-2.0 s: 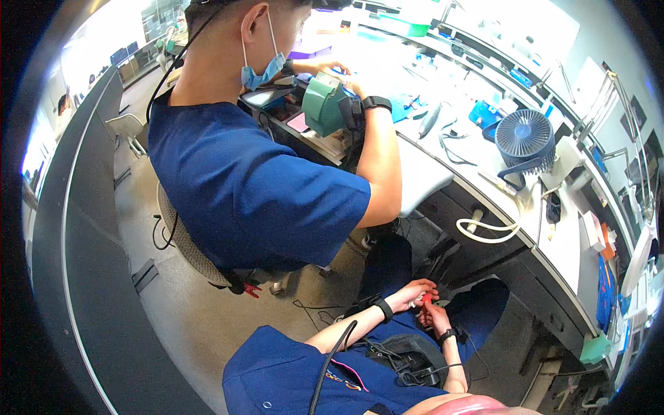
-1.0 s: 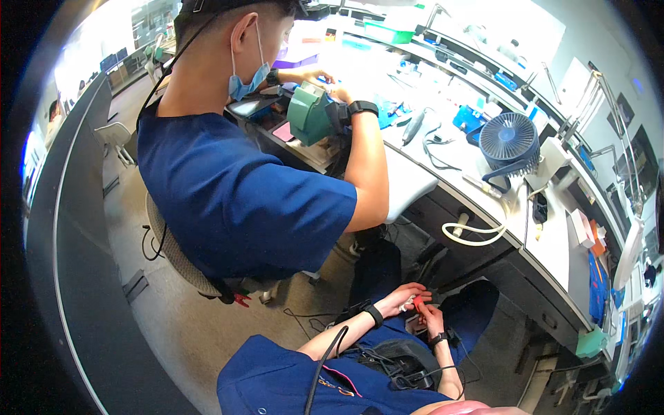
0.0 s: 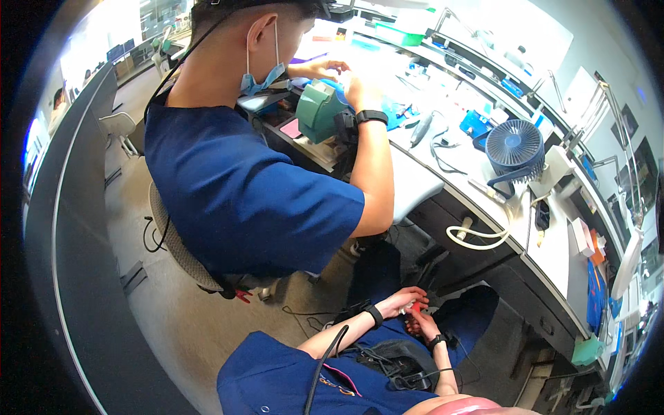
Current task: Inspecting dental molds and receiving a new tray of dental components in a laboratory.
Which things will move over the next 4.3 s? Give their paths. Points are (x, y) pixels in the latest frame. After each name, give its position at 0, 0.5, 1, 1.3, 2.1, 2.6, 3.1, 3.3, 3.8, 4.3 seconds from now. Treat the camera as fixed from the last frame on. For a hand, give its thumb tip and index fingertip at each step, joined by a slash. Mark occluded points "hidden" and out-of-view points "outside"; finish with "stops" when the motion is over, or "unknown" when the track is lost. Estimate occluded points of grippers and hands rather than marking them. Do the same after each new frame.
right hand: (414, 310)/(407, 315) (415, 310)/(409, 319) (415, 311)/(408, 318) (415, 310)/(408, 320) (414, 311)/(408, 319) (419, 308)/(409, 313) (421, 308)/(414, 317) (426, 306)/(419, 316) stops

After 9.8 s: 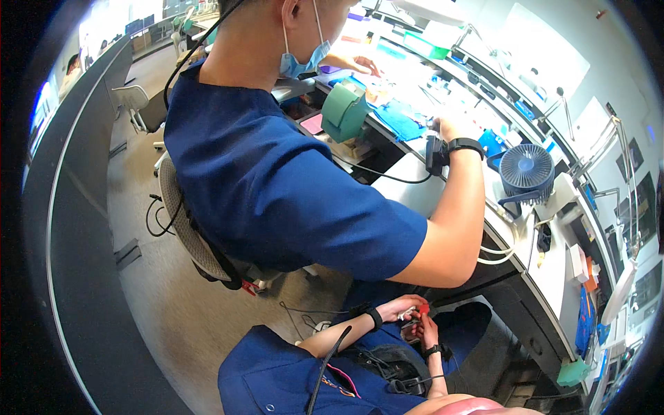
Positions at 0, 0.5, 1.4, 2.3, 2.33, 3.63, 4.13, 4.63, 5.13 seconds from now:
left hand: (421, 303)/(426, 303) (421, 306)/(427, 305) (420, 304)/(426, 303) (417, 308)/(423, 308) (418, 307)/(424, 306) (420, 302)/(427, 305) (425, 314)/(430, 316) (427, 313)/(434, 314) (426, 312)/(430, 317)

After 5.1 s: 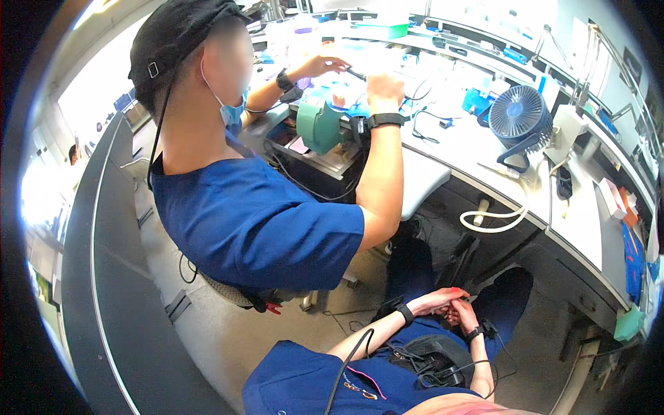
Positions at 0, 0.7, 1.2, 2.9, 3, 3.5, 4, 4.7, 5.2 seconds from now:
left hand: (461, 294)/(467, 298) (461, 295)/(468, 295) (460, 301)/(467, 295) (457, 293)/(466, 295) (457, 295)/(466, 297) (453, 285)/(461, 277) stops

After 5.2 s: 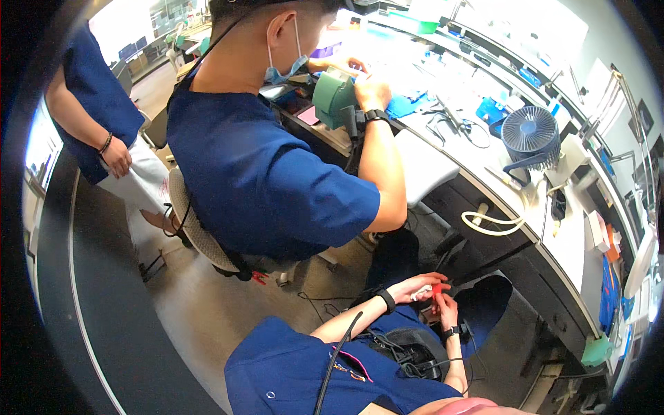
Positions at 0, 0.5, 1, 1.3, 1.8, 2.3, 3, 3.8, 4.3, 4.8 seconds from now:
small flat red piece: (437, 289) (441, 292) (438, 292) (434, 293) (432, 292) stops
left hand: (438, 282)/(446, 280) (433, 268)/(437, 269) (436, 278)/(440, 273) (440, 282)/(445, 277) (436, 281)/(440, 277) (435, 281)/(440, 278) (433, 274)/(440, 272) stops

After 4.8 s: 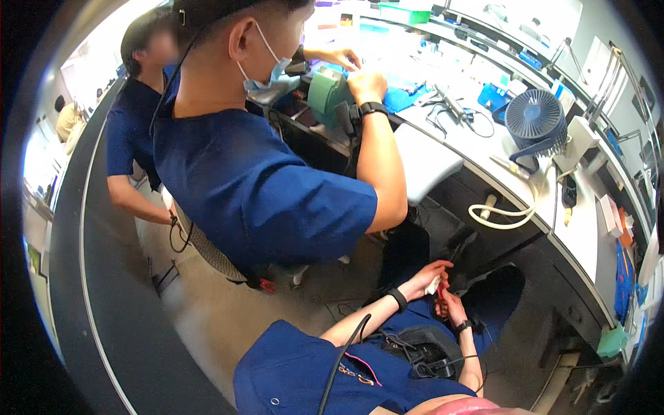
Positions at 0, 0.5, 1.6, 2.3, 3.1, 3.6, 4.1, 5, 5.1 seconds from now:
small flat red piece: (440, 292) (440, 293) (457, 285) (454, 284) (447, 287) stops
right hand: (445, 290)/(437, 301) (445, 293)/(438, 305) (458, 289)/(452, 299) (456, 289)/(451, 297) (451, 289)/(445, 297) stops

